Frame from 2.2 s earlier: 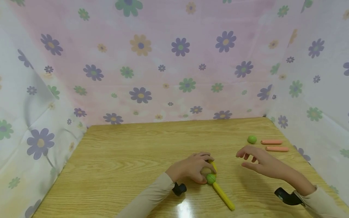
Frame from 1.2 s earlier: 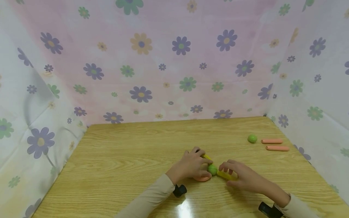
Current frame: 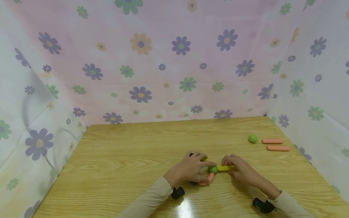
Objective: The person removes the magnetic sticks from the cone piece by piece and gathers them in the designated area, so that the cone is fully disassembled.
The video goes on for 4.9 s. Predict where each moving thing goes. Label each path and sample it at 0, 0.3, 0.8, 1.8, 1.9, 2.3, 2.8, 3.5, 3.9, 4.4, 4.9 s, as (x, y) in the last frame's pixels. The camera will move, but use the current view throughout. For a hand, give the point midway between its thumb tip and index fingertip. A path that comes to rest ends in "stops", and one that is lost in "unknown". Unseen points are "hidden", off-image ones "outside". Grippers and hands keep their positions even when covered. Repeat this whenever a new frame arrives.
straight yellow magnetic stick: (228, 168) (228, 168) (229, 167) (255, 158) (258, 157) (269, 156) (280, 155) (285, 157) stops
green magnetic ball: (213, 169) (213, 169) (213, 169) (213, 169) (213, 169) (212, 169) (213, 169) (212, 169) (212, 168) (210, 165) (205, 164)
left hand: (218, 174) (218, 174) (218, 174) (218, 174) (218, 174) (218, 174) (218, 174) (218, 174) (218, 173) (215, 166) (210, 163)
right hand: (230, 170) (231, 168) (231, 168) (256, 159) (259, 158) (270, 157) (280, 155) (287, 158) (286, 157) (280, 152) (260, 154)

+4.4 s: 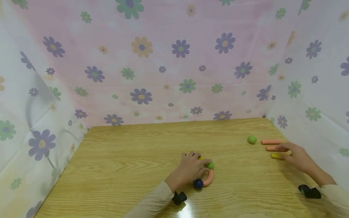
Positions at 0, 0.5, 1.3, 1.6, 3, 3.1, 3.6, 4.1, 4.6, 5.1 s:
curved orange magnetic stick: (210, 178) (207, 177) (206, 174) (206, 173) (213, 165) (216, 165) (226, 173) (227, 176) stops
dark blue magnetic ball: (198, 183) (198, 186) (205, 188) (210, 186) (214, 179) (216, 178) (217, 177) (215, 177) stops
curved yellow magnetic stick: hidden (188, 183) (191, 191) (198, 195) (205, 190) (206, 189) (207, 186) (205, 186) (206, 186) (209, 183)
dark blue magnetic ball: hidden hidden (181, 180) (185, 187) (191, 186) (192, 184) (194, 180) (192, 181) (193, 181) (192, 178)
curved yellow magnetic stick: (201, 159) hidden hidden (182, 178) (183, 178) (182, 177) (181, 176) (179, 178) (174, 172) (176, 176)
green magnetic ball: (209, 165) (205, 164) (197, 163) (194, 165) (184, 162) (183, 162) (178, 163) (174, 165) stops
left hand: (215, 167) (209, 163) (204, 164) (201, 165) (192, 163) (190, 162) (187, 164) (183, 167) (206, 178) (218, 181)
right hand: (279, 153) (259, 155) (222, 165) (211, 169) (212, 165) (213, 165) (226, 170) (227, 178) (225, 177) (226, 180)

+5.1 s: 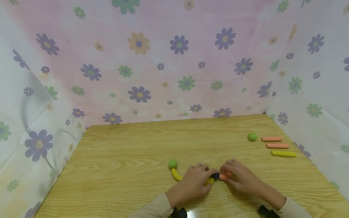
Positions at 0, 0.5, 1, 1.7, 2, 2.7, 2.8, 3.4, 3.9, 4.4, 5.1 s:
curved orange magnetic stick: (226, 176) (225, 176) (225, 174) (225, 173) (228, 170) (249, 165) (252, 164) (270, 162) (281, 164) (288, 164) (289, 164)
dark blue magnetic ball: (215, 176) (214, 172) (213, 170) (213, 167) (211, 167) (208, 165) stops
curved yellow magnetic stick: (209, 182) (210, 179) hidden hidden hidden hidden hidden (207, 173) stops
dark blue magnetic ball: (192, 176) (190, 173) (189, 170) (187, 168) (186, 169) hidden hidden hidden hidden hidden hidden
curved yellow magnetic stick: (176, 175) (176, 173) (178, 168) (178, 167) (177, 167) (174, 171) stops
green magnetic ball: (172, 164) (172, 162) (174, 156) (174, 155) (173, 156) (170, 159) stops
left hand: (219, 179) (217, 175) (217, 175) (217, 172) (216, 173) (212, 170) stops
right hand: (226, 178) (225, 177) (225, 176) (226, 175) (229, 172) (248, 167) (251, 166) (269, 164) (278, 163) (287, 164) (289, 164)

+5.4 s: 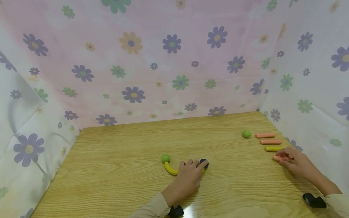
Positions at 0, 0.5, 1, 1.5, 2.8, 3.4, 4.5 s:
curved orange magnetic stick: (281, 159) (267, 153) (252, 145) (248, 144) stops
dark blue magnetic ball: (204, 163) (204, 163) (204, 163) (204, 163) (204, 164) (211, 158) (232, 136)
curved yellow magnetic stick: (203, 171) (203, 171) (203, 171) (200, 173) (196, 174) stops
left hand: (208, 167) (208, 168) (208, 167) (205, 168) (195, 175) stops
right hand: (280, 159) (266, 152) (250, 145) (247, 144) (205, 165) (212, 159) (233, 135)

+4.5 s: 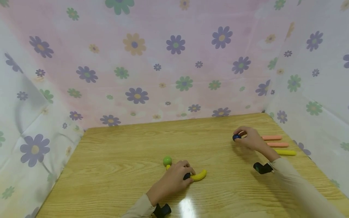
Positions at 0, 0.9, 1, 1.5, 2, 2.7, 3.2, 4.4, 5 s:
curved yellow magnetic stick: (168, 168) (168, 168) (168, 168) (168, 168) (168, 168) (173, 173) (176, 176) stops
left hand: (198, 180) (198, 180) (198, 179) (198, 180) (198, 179) (195, 178) (190, 177) stops
right hand: (238, 137) (240, 134) (241, 134) (240, 136) (241, 136) (237, 137) (221, 150) (202, 177) (202, 175)

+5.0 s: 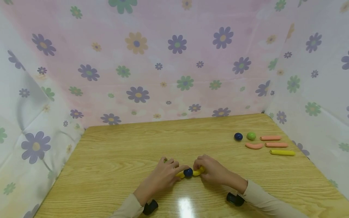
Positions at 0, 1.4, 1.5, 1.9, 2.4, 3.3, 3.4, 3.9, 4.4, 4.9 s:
curved yellow magnetic stick: (200, 172) (229, 160) (231, 159) (242, 156) (254, 154) (259, 154) stops
left hand: (188, 174) (188, 174) (187, 173) (187, 174) (188, 174) (188, 174) (188, 174) (186, 173) (180, 176) (181, 176)
right hand: (202, 174) (228, 162) (232, 161) (242, 158) (254, 155) (261, 154) (260, 154) (234, 156) (207, 165) (191, 172)

